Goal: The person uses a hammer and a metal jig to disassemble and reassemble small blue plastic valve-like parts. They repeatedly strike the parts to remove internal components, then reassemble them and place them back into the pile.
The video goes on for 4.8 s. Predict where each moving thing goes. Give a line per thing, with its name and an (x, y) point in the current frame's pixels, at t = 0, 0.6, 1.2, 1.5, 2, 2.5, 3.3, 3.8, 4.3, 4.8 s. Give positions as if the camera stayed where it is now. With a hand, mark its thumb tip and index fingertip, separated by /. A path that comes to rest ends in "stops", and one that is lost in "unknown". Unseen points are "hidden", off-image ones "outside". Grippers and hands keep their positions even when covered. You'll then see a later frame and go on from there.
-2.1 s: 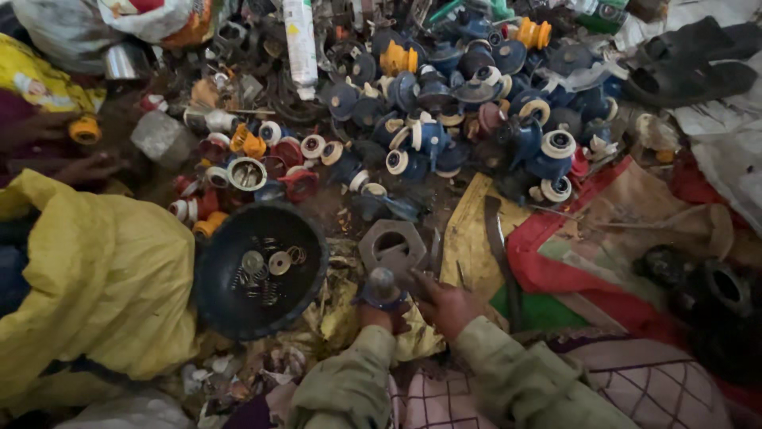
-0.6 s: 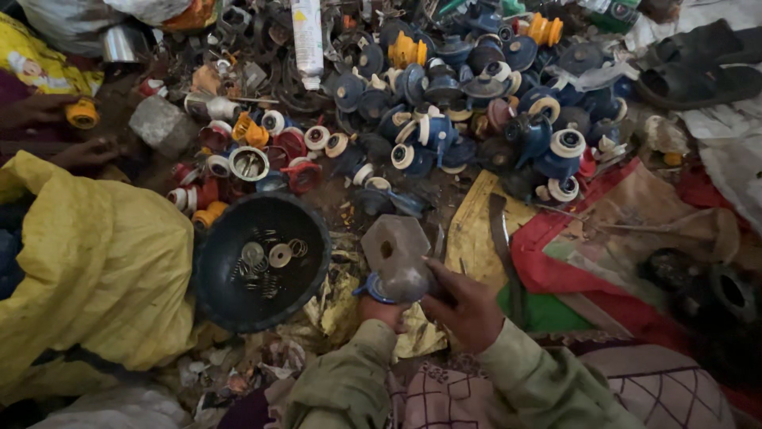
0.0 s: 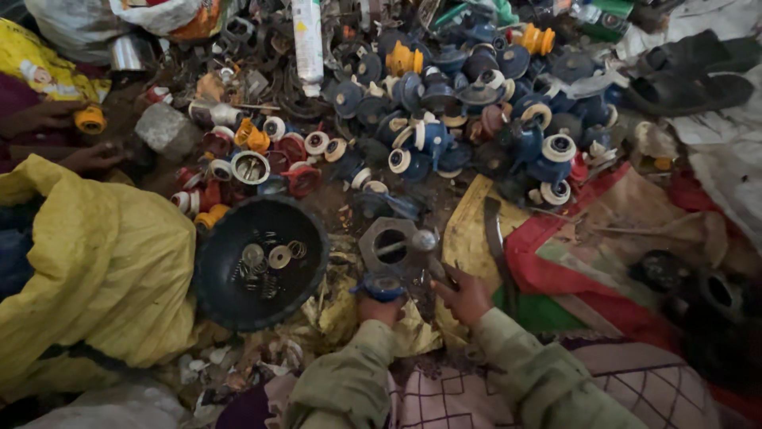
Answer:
metal hammer: (430, 253) (428, 252) (407, 267) (391, 292) (460, 241) (506, 253) (501, 264) stops
blue valve body with white collar: (381, 286) (387, 290) (385, 291) (386, 306) (374, 291) (344, 270) (350, 260) (333, 259) (336, 265) (320, 260)
round rubber diaphragm with metal disc: hidden (388, 288) (387, 287) (380, 284) (365, 277) (345, 267) (351, 257) (335, 256) (338, 262) (324, 255)
left hand: (407, 290)/(393, 283) (387, 282)/(384, 281) (369, 288)/(382, 284) (361, 285)/(379, 278) (364, 298)/(357, 274) (322, 281)/(325, 254) (324, 272)/(329, 252) (305, 280)/(304, 243) (306, 277)/(303, 243) (296, 270)/(300, 250)
right hand: (434, 285)/(441, 267) (434, 285)/(438, 266) (419, 298)/(424, 268) (411, 310)/(413, 279) (461, 280)/(472, 261) (458, 288)/(471, 262) (414, 284)/(412, 276) (407, 300)/(424, 289) (396, 314)/(405, 301) (360, 205)/(346, 200)

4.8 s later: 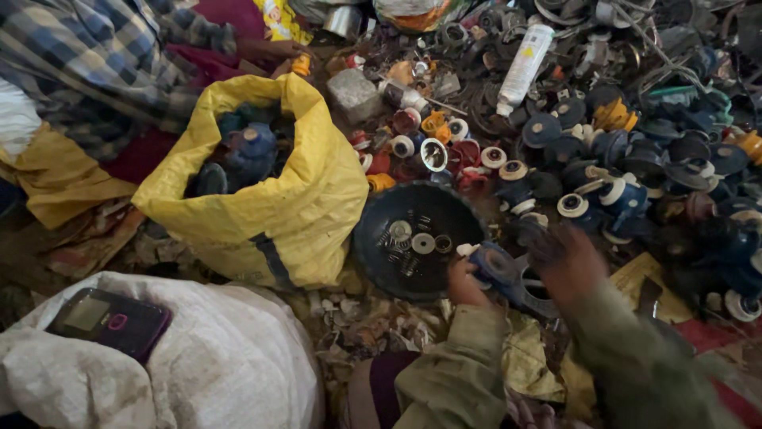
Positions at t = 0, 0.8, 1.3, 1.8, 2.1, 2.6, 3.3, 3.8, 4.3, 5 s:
blue valve body with white collar: (493, 265) (532, 278) (596, 312) (571, 339) (568, 326) (564, 334) (557, 330) (557, 331) (494, 293) (520, 303)
round rubber diaphragm with metal disc: (499, 262) (510, 279) (551, 315) (541, 346) (542, 333) (543, 338) (539, 335) (540, 335) (553, 331) (572, 325)
left hand: (467, 265)/(474, 250) (500, 266)/(511, 256) (591, 309)/(591, 282) (560, 292)/(584, 323) (547, 298)/(567, 319) (551, 305)/(569, 325) (541, 306)/(559, 323) (539, 308)/(558, 319) (474, 281)/(500, 291) (527, 308)/(513, 282)
right hand: (556, 231)/(539, 222) (626, 365)/(613, 356) (612, 337)/(590, 320) (609, 344)/(588, 324) (598, 353)/(611, 330) (596, 354)/(597, 346) (599, 359)/(606, 347) (609, 358)/(620, 339) (603, 362)/(600, 350) (625, 333)/(610, 325)

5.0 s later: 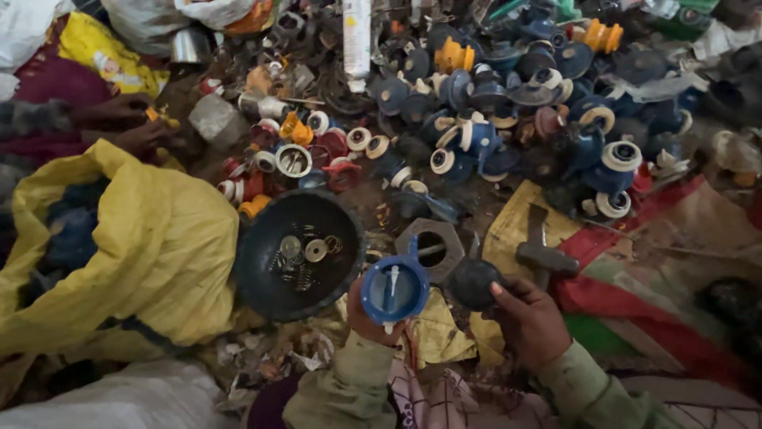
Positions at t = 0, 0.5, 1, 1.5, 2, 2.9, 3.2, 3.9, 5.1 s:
blue valve body with white collar: (394, 290) (313, 275) (377, 278) (398, 286) (408, 291) (465, 316) (480, 294) (497, 284) (491, 282)
round rubber diaphragm with metal disc: (474, 284) (404, 277) (283, 251) stops
left hand: (398, 295)/(386, 269) (299, 265)/(317, 247) (342, 270)/(366, 259) (373, 278)/(384, 266) (376, 273)/(394, 273) (439, 289)/(443, 302) (395, 302)/(377, 307) (389, 322)/(384, 319) (374, 304)/(371, 298)
right hand: (499, 288)/(488, 282) (472, 301)/(463, 300) (469, 305)/(467, 309) (462, 310)/(457, 310) (459, 313)/(453, 311) (487, 287)/(456, 293) (503, 283)/(477, 282) (519, 275)/(495, 271) (512, 273)/(489, 269)

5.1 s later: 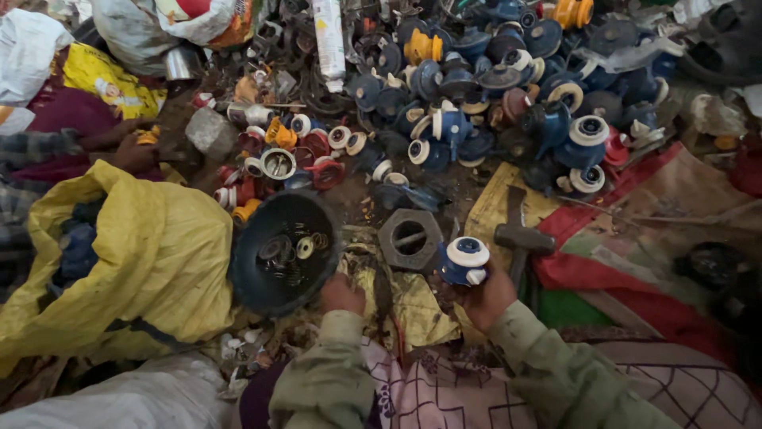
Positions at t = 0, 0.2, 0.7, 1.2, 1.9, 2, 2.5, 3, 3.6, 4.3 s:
blue valve body with white collar: (462, 262) (465, 261) (461, 263) (481, 252) (475, 256) (474, 257) (426, 252) (389, 257) stops
pliers with reddish handles: (385, 304) (385, 304) (395, 302) (364, 281) (436, 287) (435, 289) (383, 298) (353, 308) (350, 329) (352, 327)
left hand: (361, 292)/(359, 286) (390, 312)/(386, 311) (405, 318)/(400, 321) (375, 293)/(366, 283) (434, 338)/(441, 332) (436, 331)/(440, 330) (413, 338)/(397, 301) (392, 314)/(380, 314) (399, 316)/(386, 309) (399, 316)/(383, 306)
right hand: (482, 252)/(459, 250) (487, 250)/(460, 251) (488, 240)/(452, 249) (512, 237)/(478, 235) (500, 242)/(471, 239) (500, 245)/(470, 242) (483, 247)/(472, 252) (514, 245)/(518, 236) (501, 287)/(521, 286) (503, 293)/(524, 288)

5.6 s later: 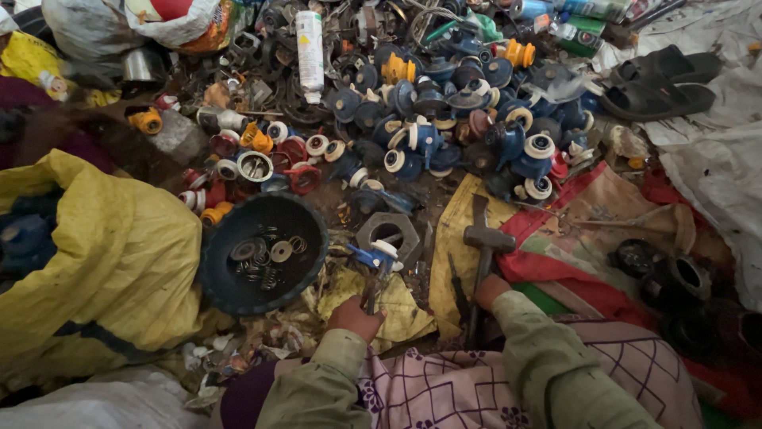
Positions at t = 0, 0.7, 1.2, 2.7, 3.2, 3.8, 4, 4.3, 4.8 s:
metal hammer: (488, 249) (488, 249) (488, 248) (468, 246) (430, 229) (392, 270) (400, 255) (390, 269) (428, 244)
right hand: (465, 298)/(483, 290) (465, 298)/(486, 290) (462, 293)/(480, 280) (463, 271)/(462, 274) (441, 291)/(448, 267) (413, 304)/(425, 299) (423, 299)/(425, 297) (412, 297)/(430, 297) (435, 286)/(429, 272)

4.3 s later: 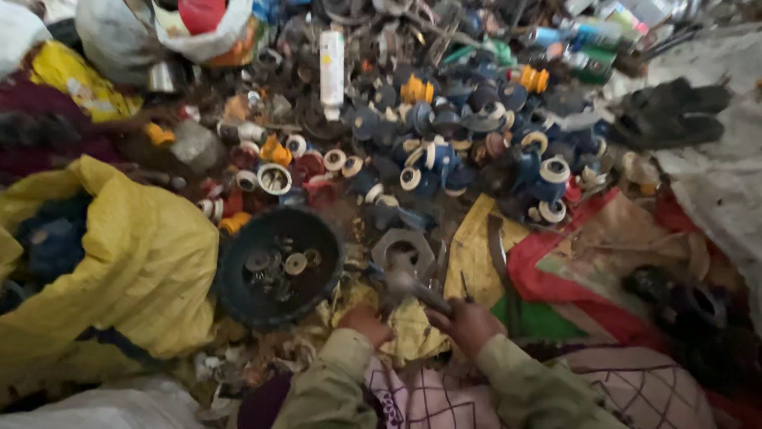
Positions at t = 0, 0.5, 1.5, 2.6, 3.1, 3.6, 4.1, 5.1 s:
metal hammer: (411, 286) (454, 262) (415, 279) (422, 272) (516, 284) (450, 248) (414, 272) (419, 261)
blue valve body with white collar: (386, 279) (394, 280) (394, 280) (397, 281) (399, 280) (402, 274) (393, 272) (396, 264)
left hand: (391, 334)/(378, 325) (393, 339)/(379, 325) (407, 333)/(395, 330) (402, 332)/(389, 332) (392, 329)/(378, 326) (395, 331)/(381, 326) (391, 329)/(374, 322) (390, 327)/(374, 318)
right hand: (431, 315)/(447, 315) (457, 304)/(451, 290) (426, 313)/(446, 331) (435, 308)/(443, 320) (484, 327)/(470, 310) (465, 289)/(472, 309) (433, 302)/(450, 308) (435, 299)/(448, 311)

